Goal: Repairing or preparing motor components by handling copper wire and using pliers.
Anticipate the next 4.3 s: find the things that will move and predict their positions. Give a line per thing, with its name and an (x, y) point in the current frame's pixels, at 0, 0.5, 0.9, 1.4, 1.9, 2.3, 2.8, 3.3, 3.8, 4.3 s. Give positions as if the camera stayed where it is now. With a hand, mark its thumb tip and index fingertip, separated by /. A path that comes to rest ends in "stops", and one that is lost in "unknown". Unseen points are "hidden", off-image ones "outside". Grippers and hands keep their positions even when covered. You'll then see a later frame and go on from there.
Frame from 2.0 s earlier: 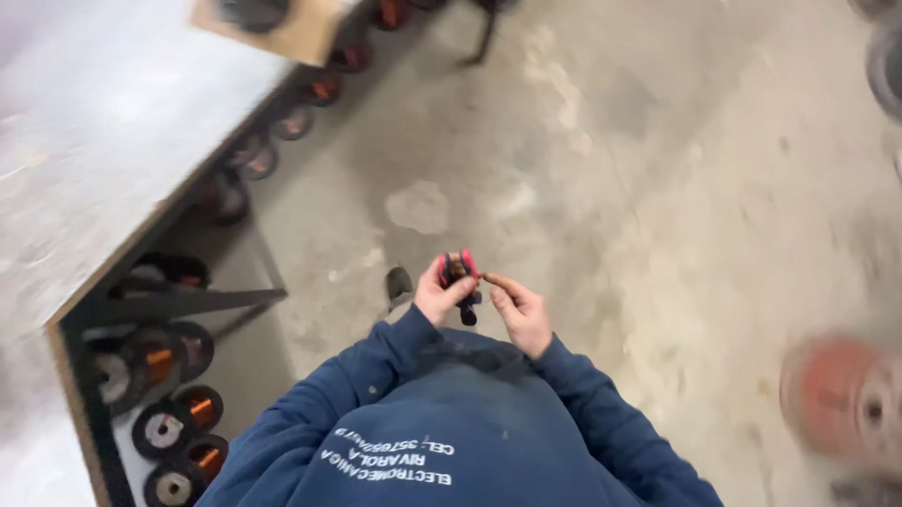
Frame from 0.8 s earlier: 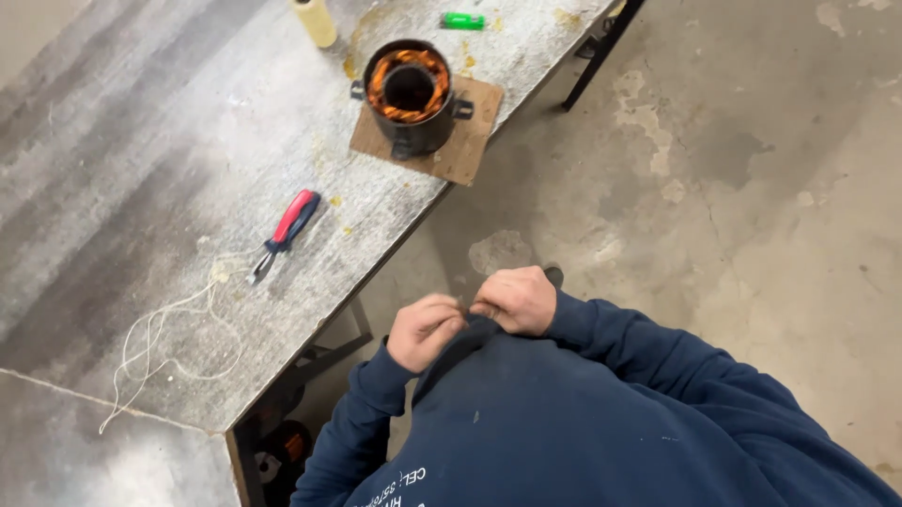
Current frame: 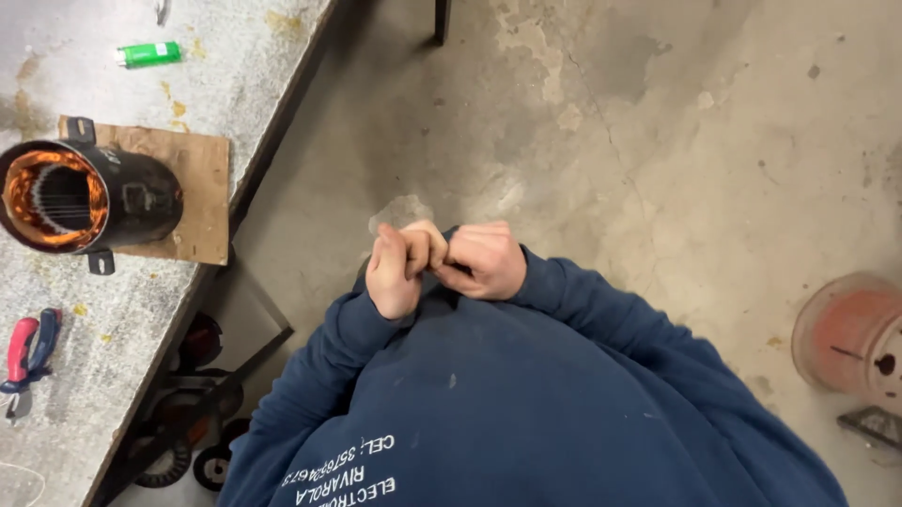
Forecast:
piece of copper wire: (351, 270) (445, 152) outside outside outside outside outside outside outside outside
left hand: (381, 237)/(411, 276) (360, 148)/(370, 172) outside/(327, 17) outside outside (312, 7)/outside (247, 124)/(273, 117) outside (290, 96)/(296, 106) (329, 6)/(353, 44)
right hand: (438, 266)/(457, 263) (591, 176)/(601, 181) (541, 75)/(543, 78) outside outside outside outside outside outside outside

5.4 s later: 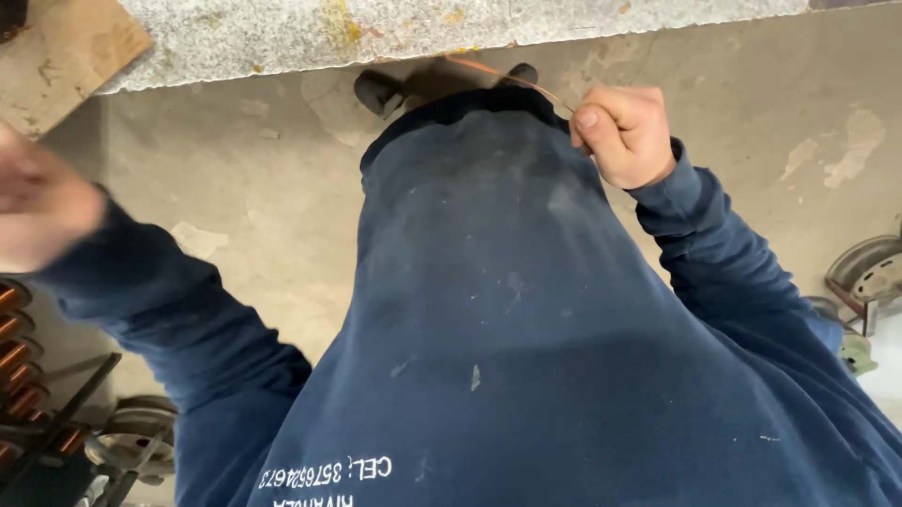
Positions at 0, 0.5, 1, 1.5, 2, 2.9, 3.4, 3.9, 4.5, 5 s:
piece of copper wire: (550, 96) (433, 129) (467, 165) (153, 236) (436, 131) (497, 56) (432, 73) (374, 88) (475, 111) (461, 102)
left hand: outside/(18, 166) (384, 133)/(400, 114) (456, 192)/(461, 166) (123, 278)/(192, 239) (333, 121)/(399, 123) (488, 116)/(463, 96) (237, 111)/(251, 122) (226, 40)/(274, 57) (340, 54)/(384, 67) (396, 92)/(430, 96)
right hand: (574, 111)/(576, 139) (542, 131)/(550, 138) (471, 164)/(468, 135) (741, 37)/(722, 50) (455, 133)/(441, 112) (514, 55)/(518, 69) (482, 64)/(505, 69) (427, 111)/(444, 94) (511, 136)/(516, 114) (528, 81)/(508, 76)

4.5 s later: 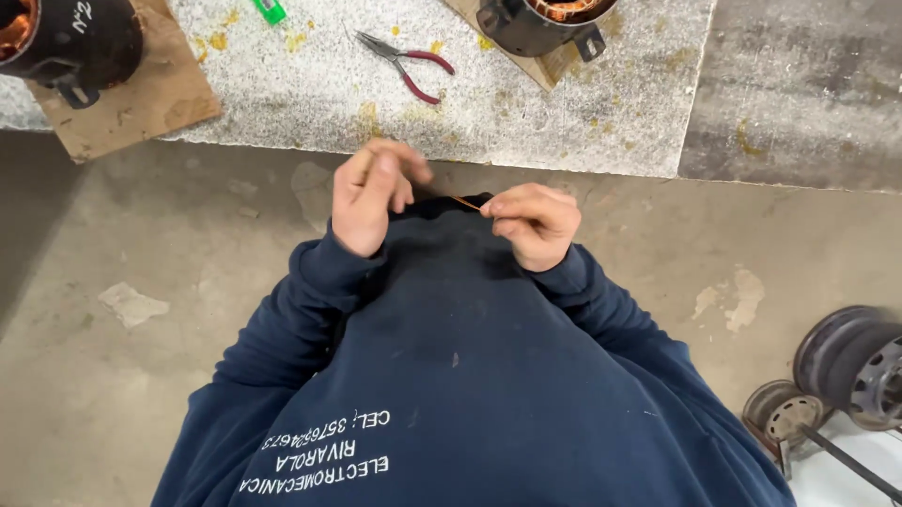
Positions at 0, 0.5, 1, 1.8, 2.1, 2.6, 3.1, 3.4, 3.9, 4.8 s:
piece of copper wire: (468, 204) (458, 197) (449, 196) (459, 195) (439, 192) (438, 194) (435, 197) (432, 202) (435, 185) (443, 211)
left hand: (382, 151)/(408, 166) (416, 181)/(437, 190) (425, 183)/(438, 194) (415, 159)/(452, 166) (422, 163)/(458, 177) (417, 164)/(453, 180) (412, 157)/(443, 183) (384, 147)/(416, 168) (413, 178)/(441, 157) (442, 221)/(439, 218)
right hand: (493, 225)/(497, 211) (507, 191)/(492, 186) (448, 220)/(448, 216) (435, 226)/(437, 223) (432, 237)/(435, 227) (432, 243)/(434, 232) (429, 243)/(431, 233) (432, 231)/(436, 228) (438, 230)/(438, 230) (453, 209)/(449, 200)

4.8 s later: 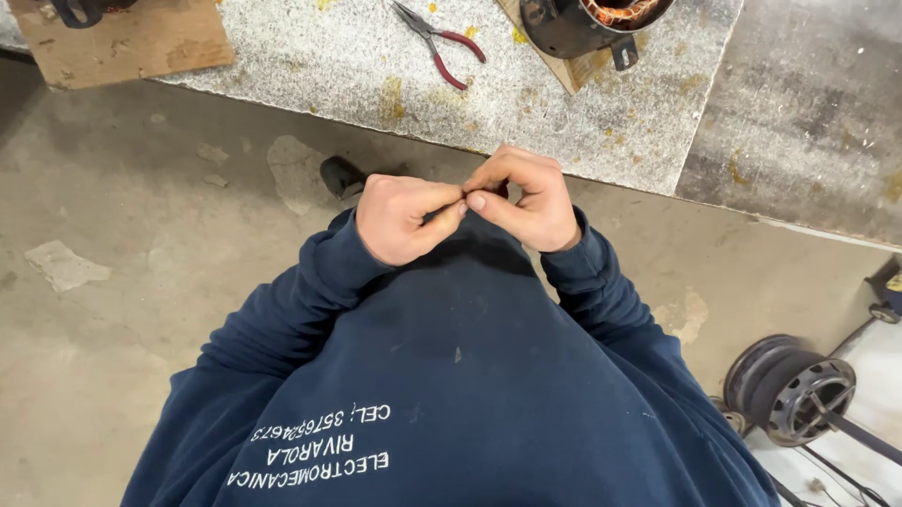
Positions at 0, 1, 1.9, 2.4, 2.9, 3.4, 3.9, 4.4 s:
piece of copper wire: (464, 196) (435, 214) (357, 141) (350, 131) (407, 105) (431, 90) (358, 120) (353, 90)
red-handled needle-nose pliers: (440, 39) (440, 39) (442, 63) (464, 112) (543, 81) (473, 83) (422, 69) (466, 116)
left hand: (463, 206)/(460, 203) (451, 189)/(468, 194) (353, 151)/(372, 154) (337, 133)/(355, 141) (398, 112)/(413, 115) (423, 94)/(437, 97) (355, 130)/(372, 128) (347, 100)/(364, 101)
right hand: (473, 196)/(470, 185) (476, 182)/(468, 161) (453, 94)/(465, 44) (471, 152)/(470, 154) (545, 96)/(559, 77) (474, 102)/(470, 81) (438, 101)/(432, 66) (461, 141)/(454, 92)

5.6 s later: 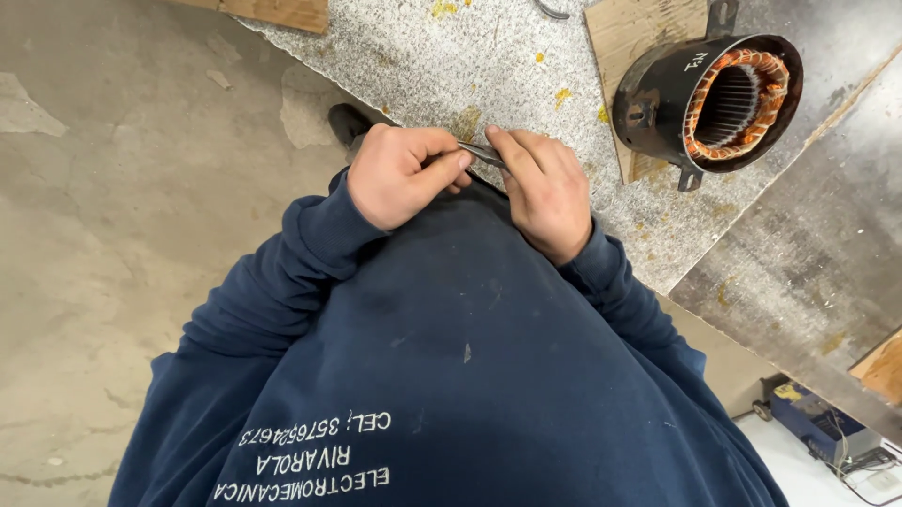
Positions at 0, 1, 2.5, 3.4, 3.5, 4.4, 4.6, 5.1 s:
piece of copper wire: (462, 146) (455, 146) (384, 112) (394, 63) (384, 72) (414, 195) (428, 199) (436, 193)
red-handled needle-nose pliers: (489, 156) (482, 160) (498, 99) (476, 106) (461, 114) (442, 296) (458, 300) (469, 296)
left hand: (465, 156)/(463, 167) (456, 151)/(453, 160) (503, 138)/(491, 60) (511, 132)/(523, 105) (516, 127)/(523, 108) (467, 303)/(477, 289) (482, 295)/(492, 287) (489, 292)/(490, 273)
right hand: (506, 171)/(493, 129) (477, 174)/(479, 146) (483, 93)/(534, 7) (466, 143)/(478, 112) (459, 141)/(465, 113) (457, 322)/(481, 256) (466, 330)/(483, 265) (481, 327)/(482, 271)

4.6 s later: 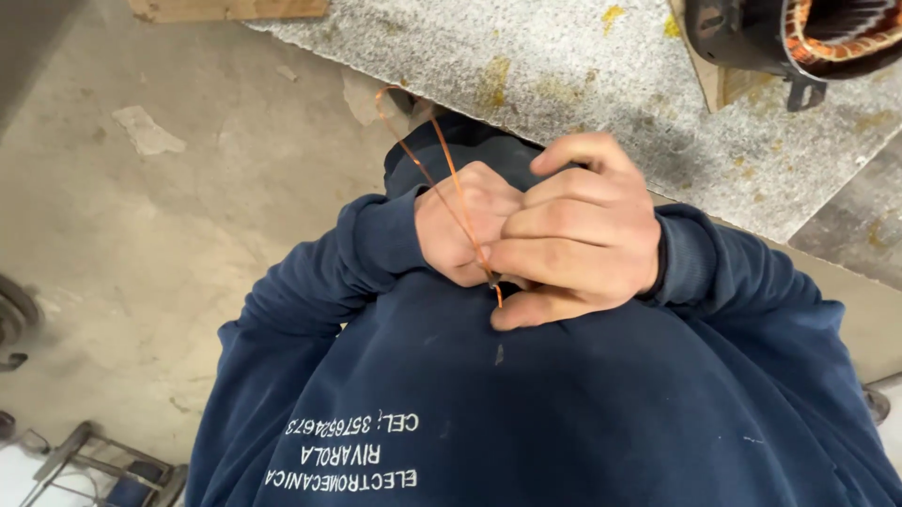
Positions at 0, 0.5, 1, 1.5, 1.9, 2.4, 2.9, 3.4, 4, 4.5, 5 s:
piece of copper wire: (437, 176) (446, 167) (460, 161) (459, 163) (447, 164) (422, 174) (410, 105) (411, 140) (422, 128) (419, 143) (437, 156)
red-handled needle-nose pliers: (492, 277) (503, 272) (515, 265) (512, 258) (516, 256) (494, 189) (480, 160) (486, 169) (493, 171) (489, 171) (498, 180)
left hand: (518, 270)/(527, 260) (525, 266)/(525, 245) (531, 265)/(530, 243) (533, 263)/(534, 241) (529, 255)/(535, 250) (511, 179)/(486, 175) (507, 160)/(494, 165) (502, 166)/(486, 164) (510, 173)/(494, 179) (507, 167)/(482, 170) (511, 171)/(485, 171)
right hand: (484, 318)/(490, 249) (501, 313)/(495, 252) (512, 306)/(501, 243) (527, 268)/(504, 240) (511, 295)/(498, 240) (519, 213)/(524, 182) (509, 128)/(521, 116) (541, 173)/(525, 141) (525, 140)/(536, 137) (547, 150)/(533, 155) (533, 168)/(546, 149)

